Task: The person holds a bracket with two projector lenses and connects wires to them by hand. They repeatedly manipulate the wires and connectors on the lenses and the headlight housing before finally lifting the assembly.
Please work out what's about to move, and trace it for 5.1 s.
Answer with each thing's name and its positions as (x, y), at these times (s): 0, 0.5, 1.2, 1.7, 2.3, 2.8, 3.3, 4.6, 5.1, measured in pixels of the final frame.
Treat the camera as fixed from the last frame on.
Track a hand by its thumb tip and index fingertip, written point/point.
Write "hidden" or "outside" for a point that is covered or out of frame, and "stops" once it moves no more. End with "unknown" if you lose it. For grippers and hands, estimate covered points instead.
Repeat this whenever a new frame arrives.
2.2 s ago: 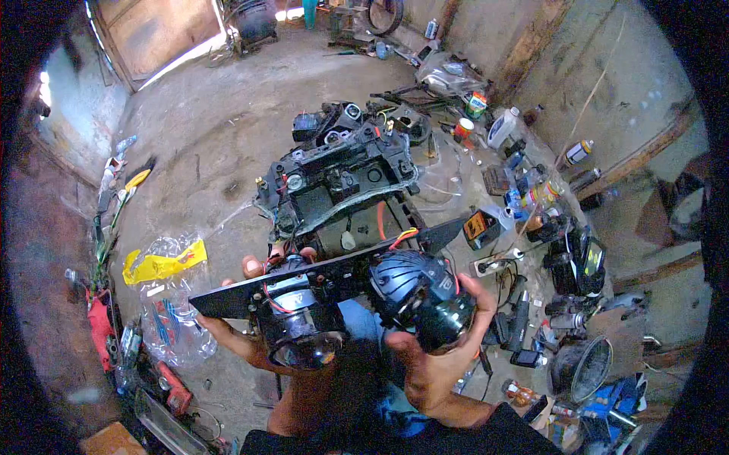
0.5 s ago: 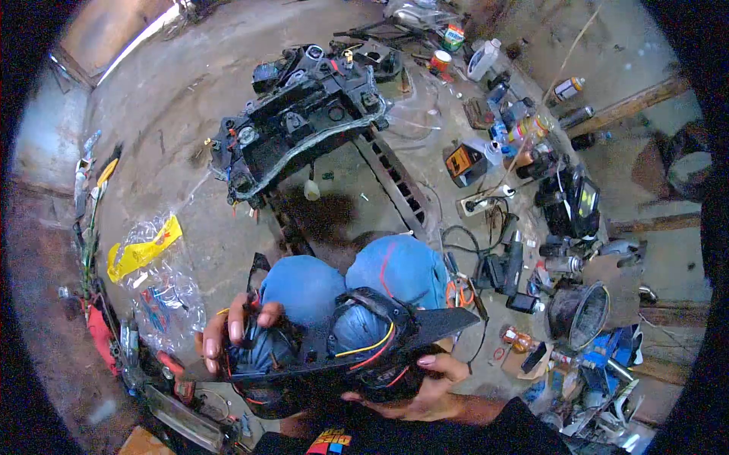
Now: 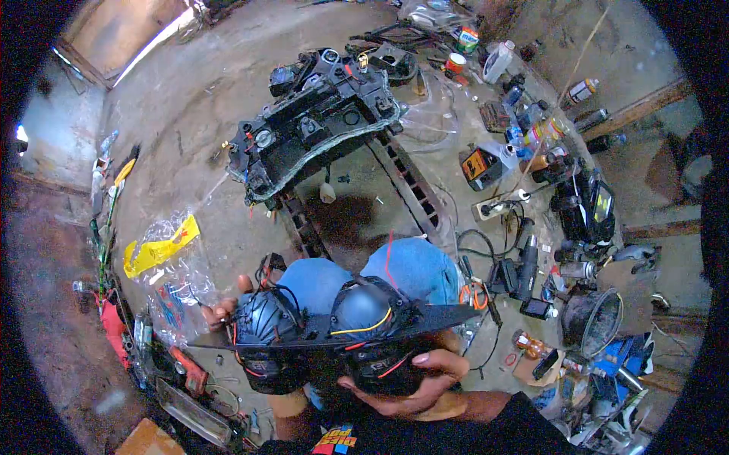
black bracket with two projector lenses: (322, 339) (351, 329) (346, 320) (337, 318) (342, 315) (346, 320) (354, 338) (355, 331) (338, 320)
left hand: (216, 325)/(229, 317) (198, 341)/(235, 317) (201, 325)/(242, 337) (196, 351)/(247, 337) (199, 352)/(249, 341) (149, 386)/(172, 319) (439, 296)/(441, 242) (333, 322)/(360, 289) (213, 166)/(213, 164)
right hand: (341, 379)/(424, 360) (373, 358)/(447, 329) (363, 360)/(440, 307) (365, 355)/(444, 298) (376, 355)/(530, 268) (380, 359)/(482, 240) (384, 353)/(501, 269) (377, 369)/(494, 267) (375, 381)/(499, 275)

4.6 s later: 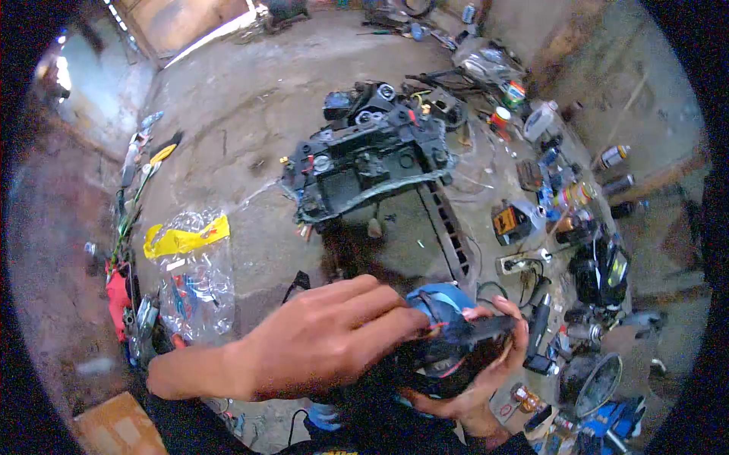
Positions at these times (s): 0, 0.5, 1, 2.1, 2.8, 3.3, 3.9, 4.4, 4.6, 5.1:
black bracket with two projector lenses: (393, 358) (377, 346) (378, 346) (377, 344) (377, 338) (375, 339) (375, 339) (383, 338) stops
bundle of thin colored wires: hidden hidden (313, 186) (330, 171) (337, 153) (346, 161) (345, 151) stops
left hand: (385, 348)/(417, 323) (277, 181)/(275, 178) (304, 184)/(293, 190) (320, 168)/(324, 183) (324, 150)/(334, 162) (316, 147)/(317, 153) (318, 152)/(311, 162) (323, 152)/(318, 161) (323, 152)/(319, 161) (327, 155)/(323, 167)
right hand: (401, 395)/(522, 318) (399, 404)/(524, 325) (395, 393)/(526, 322) (399, 392)/(515, 319) (400, 384)/(510, 294) (400, 385)/(507, 297) (399, 385)/(507, 296) (400, 380)/(525, 298) stops

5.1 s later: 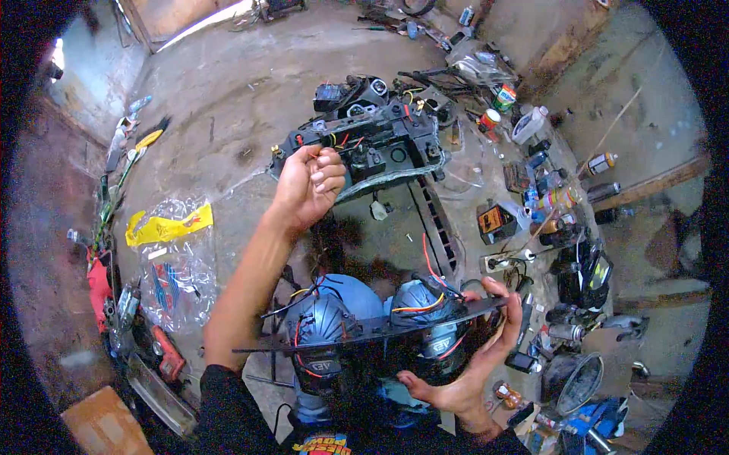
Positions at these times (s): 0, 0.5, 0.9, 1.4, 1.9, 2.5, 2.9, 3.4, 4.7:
bundle of thin colored wires: (345, 143) (342, 146) (340, 146) (340, 149) (340, 150) (329, 155) (321, 173) (306, 187) (306, 184)
left hand: (321, 144)/(317, 155) (320, 146)/(316, 156) (316, 148)/(318, 157) (316, 149)/(317, 158) (315, 151)/(318, 162) (300, 151)/(305, 166) (290, 159)/(303, 173) (287, 179)/(311, 179) (300, 192)/(329, 193)
right hand: (393, 376)/(516, 291) (396, 376)/(520, 289) (392, 373)/(521, 290) (392, 373)/(523, 290) (393, 372)/(522, 296) (398, 384)/(523, 303) (398, 390)/(516, 312) (397, 385)/(508, 307) (397, 381)/(519, 299)

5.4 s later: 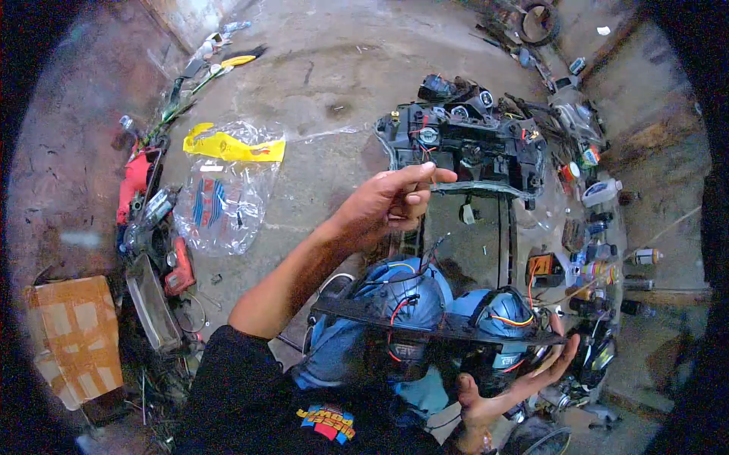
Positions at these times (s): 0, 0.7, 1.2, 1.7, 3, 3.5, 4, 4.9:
black bracket with two projector lenses: (452, 330) (452, 329) (452, 330) (451, 330) (454, 321) stops
left hand: (429, 166)/(449, 182) (411, 172)/(426, 197) (411, 192)/(423, 217) (411, 212)/(420, 231) (398, 164)/(388, 179) (383, 129)/(390, 152) (360, 107)/(377, 114) (360, 149)/(370, 144)
right hand: (459, 374)/(579, 339) (465, 375)/(581, 331) (464, 373)/(581, 334) (465, 373)/(581, 332) (462, 370)/(580, 320) (473, 363)/(581, 308) (467, 362)/(576, 309) (471, 367)/(579, 310)

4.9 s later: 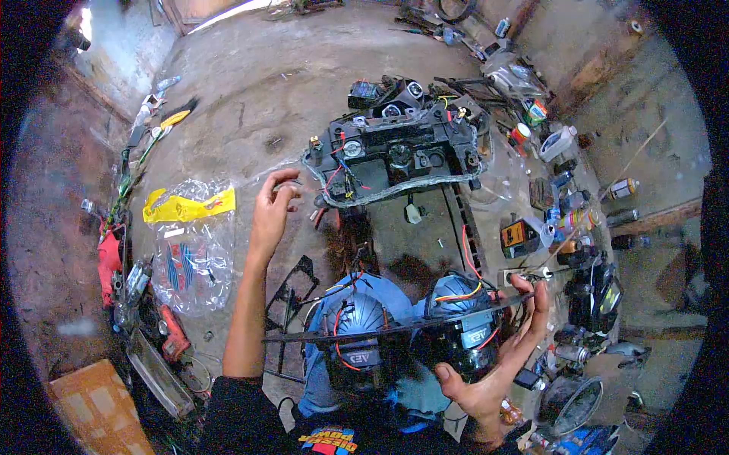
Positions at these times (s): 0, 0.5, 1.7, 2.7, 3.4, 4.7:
black bracket with two projector lenses: (406, 329) (413, 326) (419, 333) (417, 330) (421, 328) (442, 341)
left hand: (288, 185)/(297, 176) (322, 195)/(335, 185) (453, 299)/(457, 280) (420, 300)/(437, 281) (423, 299)/(431, 281) (441, 340)/(489, 283)
right hand: (433, 372)/(544, 283) (430, 367)/(540, 282) (427, 371)/(539, 283) (428, 368)/(536, 284) (428, 372)/(544, 286) (423, 373)/(523, 331)

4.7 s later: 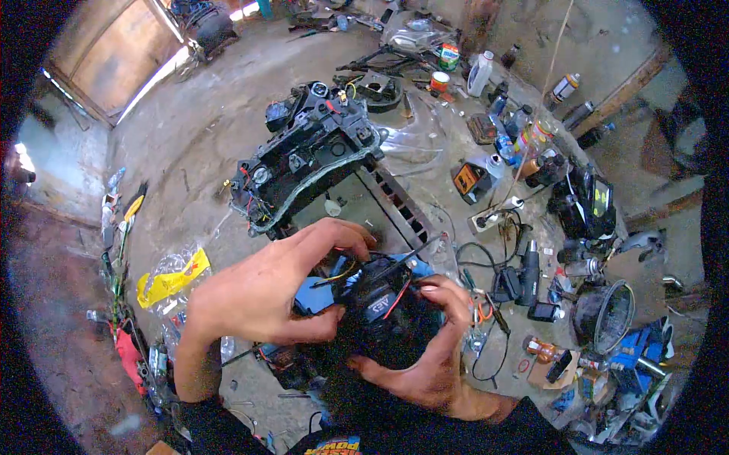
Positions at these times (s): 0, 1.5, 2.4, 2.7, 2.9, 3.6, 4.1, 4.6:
black bracket with two projector lenses: (339, 321) (329, 331) (320, 321) (319, 324) (315, 320) (317, 326) stops
left hand: (336, 320)/(365, 251) (354, 345)/(393, 275) (353, 305)/(388, 258) (348, 309)/(370, 269) (343, 300)/(350, 275) (332, 294)/(334, 278) (330, 295)/(335, 284) (330, 305)/(336, 286)
right hand: (355, 354)/(432, 286) (361, 359)/(423, 292) (362, 358)/(374, 304) (363, 362)/(371, 306) (363, 359)/(368, 308) (361, 357)/(373, 317) (369, 353)/(365, 329) (355, 340)/(364, 310)

